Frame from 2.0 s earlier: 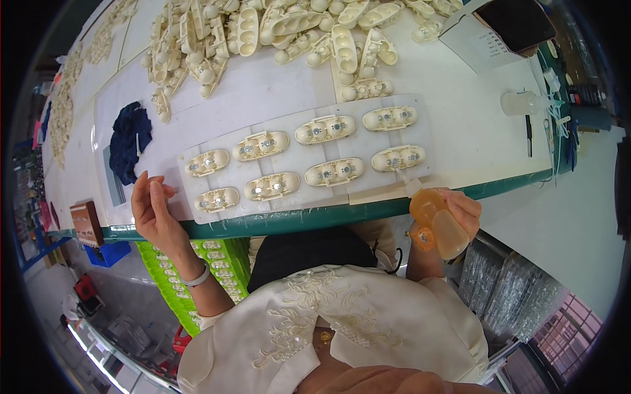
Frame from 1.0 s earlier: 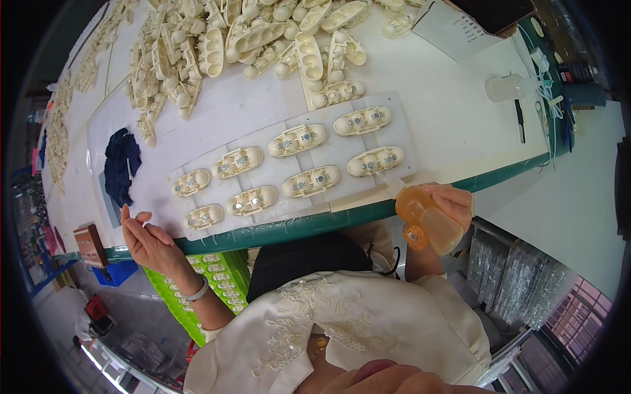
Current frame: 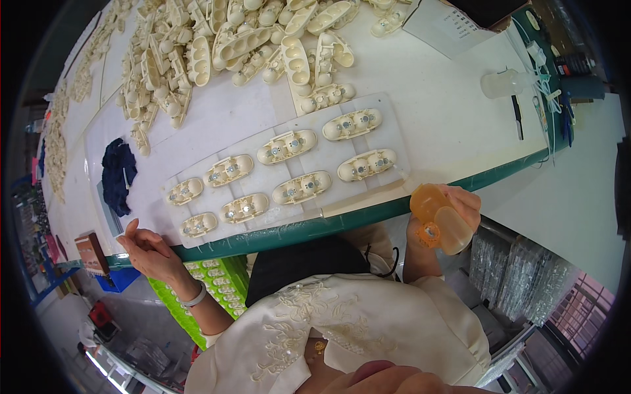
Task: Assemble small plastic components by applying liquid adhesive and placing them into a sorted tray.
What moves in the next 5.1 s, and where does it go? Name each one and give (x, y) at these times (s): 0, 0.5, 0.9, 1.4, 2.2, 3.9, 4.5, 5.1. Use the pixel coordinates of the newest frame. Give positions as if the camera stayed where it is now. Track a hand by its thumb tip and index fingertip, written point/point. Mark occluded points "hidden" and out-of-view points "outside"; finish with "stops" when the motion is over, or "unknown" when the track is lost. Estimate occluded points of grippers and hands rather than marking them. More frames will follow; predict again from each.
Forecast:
amber glue bottle: (440, 216) (424, 224) (479, 188) (470, 77) stops
cream plastic pea pod: (184, 190) (184, 190) (184, 190) (184, 190) (187, 179) (206, 316) hidden hidden
cream plastic pea pod: (199, 225) (199, 225) (199, 225) (199, 225) (199, 225) hidden hidden (189, 247)
cream plastic pea pod: (367, 164) (367, 164) (367, 164) (367, 164) (367, 164) (200, 306) hidden hidden
left hand: (119, 240)/(136, 219) (120, 237)/(136, 217) (125, 227)/(139, 211) (149, 215)/(147, 204) (188, 196)/(181, 173) (208, 320)/(207, 325) (207, 316)/(205, 320) (206, 228)/(191, 211)
right hand: (429, 213)/(447, 195) (410, 228)/(436, 207) (457, 188)/(494, 178) (466, 85)/(492, 64) (401, 168)/(395, 134) (207, 311)/(200, 303) (221, 300)/(217, 292) (407, 141)/(408, 99)

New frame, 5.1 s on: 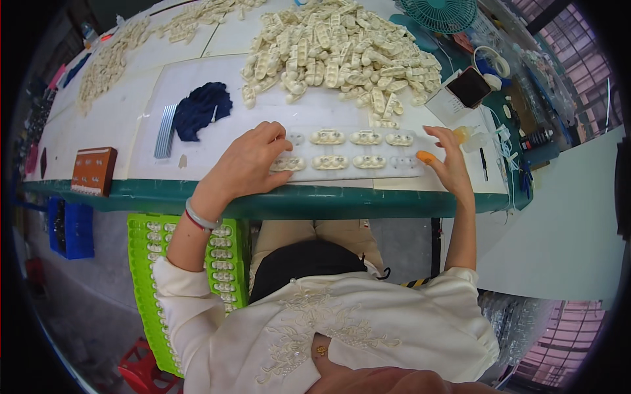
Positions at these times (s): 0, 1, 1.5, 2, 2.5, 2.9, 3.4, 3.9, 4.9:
cream plastic pea pod: (399, 139) (144, 219) (136, 224) stops
cream plastic pea pod: (287, 164) (190, 361) (172, 367) hidden hidden hidden hidden (164, 366) (164, 366)
cream plastic pea pod: (330, 163) (330, 163) (330, 163) (330, 163) (333, 157) (305, 160) (260, 167) (190, 271) (160, 353)
cream plastic pea pod: (370, 162) (370, 162) (370, 162) (370, 162) (369, 156) (375, 156) (381, 148) (175, 241) (137, 231)
left hand: (286, 169)/(287, 149) (199, 361)/(196, 361) (175, 363)/(177, 368) (137, 319)/(131, 321) (332, 166)/(327, 148) (332, 156)/(329, 144) (274, 179)/(272, 158) (203, 273)/(199, 260) (167, 349)/(176, 357)
right hand: (422, 157)/(426, 133) (149, 222)/(148, 209) (168, 231)/(169, 223) (278, 211)/(271, 197) (392, 164)/(388, 147) (396, 159)/(387, 148) (397, 155)/(385, 141) (190, 234)/(177, 225) (199, 235)/(194, 233)

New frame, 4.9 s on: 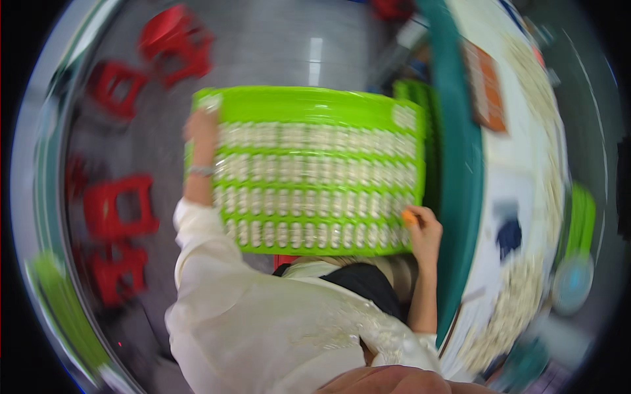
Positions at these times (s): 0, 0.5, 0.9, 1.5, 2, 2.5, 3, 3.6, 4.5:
cream plastic pea pod: (472, 320) (472, 320) (465, 318) (334, 215) (219, 143) (216, 108) (231, 100) hidden hidden
cream plastic pea pod: (466, 338) (466, 338) (464, 341) (411, 208) (380, 108) (381, 114) (381, 114) hidden hidden
pile of cream plastic pea pods: (508, 310) (508, 310) (508, 310) (508, 310) (508, 310) (508, 310) (508, 310) (508, 310) (491, 289)
left hand: (216, 111)/(203, 120) (471, 261)/(491, 254) (464, 318)/(470, 311) (329, 229)/(331, 215) (217, 153)/(211, 147) (220, 116)/(212, 117) (224, 92)/(219, 87) (554, 252)/(546, 238) (537, 275)/(531, 269)
right hand: (407, 216)/(409, 210) (464, 355)/(474, 356) (456, 346)/(467, 342) (410, 219)/(418, 209) (375, 117)/(389, 120) (373, 161)/(373, 156) (407, 286)/(409, 278) (534, 307)/(540, 307) (533, 282)/(531, 279)

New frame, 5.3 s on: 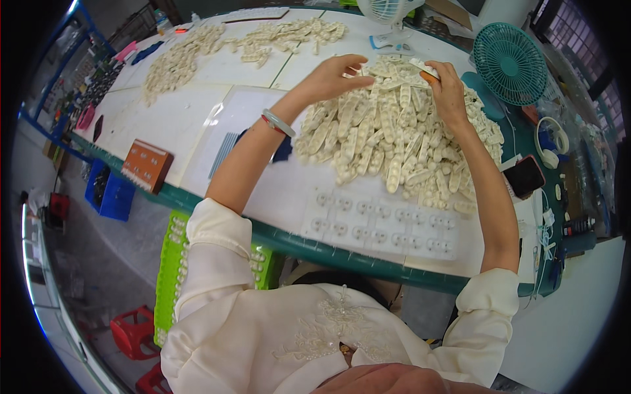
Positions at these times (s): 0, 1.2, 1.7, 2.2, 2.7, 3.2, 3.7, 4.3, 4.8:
cream plastic pea pod: hidden (407, 172) (424, 205) (408, 214) stops
cream plastic pea pod: hidden hidden hidden hidden (435, 186) (437, 218) stops
cream plastic pea pod: hidden hidden hidden hidden (385, 160) (323, 214) (327, 226) stops
cream plastic pea pod: (363, 72) hidden hidden hidden (333, 199) stops
left hand: (371, 85)/(363, 68) (376, 205)/(379, 165) (370, 208)/(372, 196) (366, 218)/(370, 201) (385, 173)/(388, 151) (324, 216)/(323, 199) (326, 237)/(324, 222) (358, 174)/(353, 151) (335, 177)/(342, 162)
right hand: (429, 77)/(429, 67) (412, 157)/(410, 142) (433, 219)/(428, 199) (410, 227)/(409, 198) (441, 199)/(444, 184) (453, 230)/(452, 221) (359, 173)/(345, 163) (392, 177)/(390, 162) (406, 179)/(412, 159)

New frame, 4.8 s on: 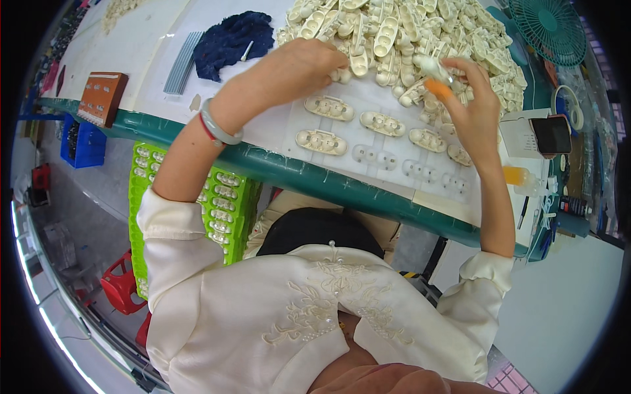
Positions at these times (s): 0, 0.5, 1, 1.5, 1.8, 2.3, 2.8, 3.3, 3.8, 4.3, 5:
clear glue bottle with green tip: (529, 187) (529, 187) (529, 187) (529, 187) (529, 187) (529, 187) (532, 190) (531, 169) hidden hidden hidden
cream plastic pea pod: (432, 69) (417, 169) stops
cream plastic pea pod: (340, 72) (391, 170) (391, 168) (387, 163) (375, 154) stops
cream plastic pea pod: hidden (411, 94) (414, 96) (485, 100) (475, 182) (453, 181) stops
left hand: (332, 80)/(343, 62) (376, 174)/(396, 162) (377, 169)/(386, 155) (368, 173)/(375, 157) (358, 165)/(370, 151) (352, 166)/(367, 149) (268, 121)/(269, 105) (259, 89)/(218, 64) (259, 68)/(222, 41) (249, 58)/(221, 35) (256, 72)/(228, 47)
right hand: (428, 96)/(438, 73) (424, 187)/(424, 161) (432, 107)/(429, 86) (476, 122)/(479, 89) (468, 196)/(475, 173) (456, 200)/(467, 182) (524, 185)/(539, 189) (526, 161)/(527, 162) (516, 172)/(518, 171) (506, 182)/(518, 175) (515, 194)/(521, 188)

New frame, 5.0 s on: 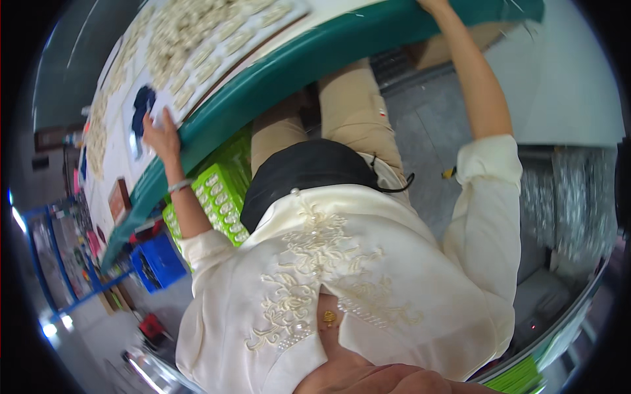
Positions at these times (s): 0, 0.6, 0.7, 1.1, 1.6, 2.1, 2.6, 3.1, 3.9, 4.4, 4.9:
clear glue bottle with green tip: hidden hidden hidden outside outside outside outside outside (179, 48) stops
left hand: (165, 108)/(147, 113) (171, 107)/(149, 109) (172, 105)/(150, 107) (175, 106)/(156, 107) (179, 107)/(160, 107) (181, 113)/(164, 111) (162, 120)/(154, 117) (133, 80)/(131, 76) (149, 80)/(144, 73) stops
right hand: outside outside outside outside outside outside outside outside (190, 56)/(194, 36) (194, 57)/(195, 33) (192, 61)/(196, 35)

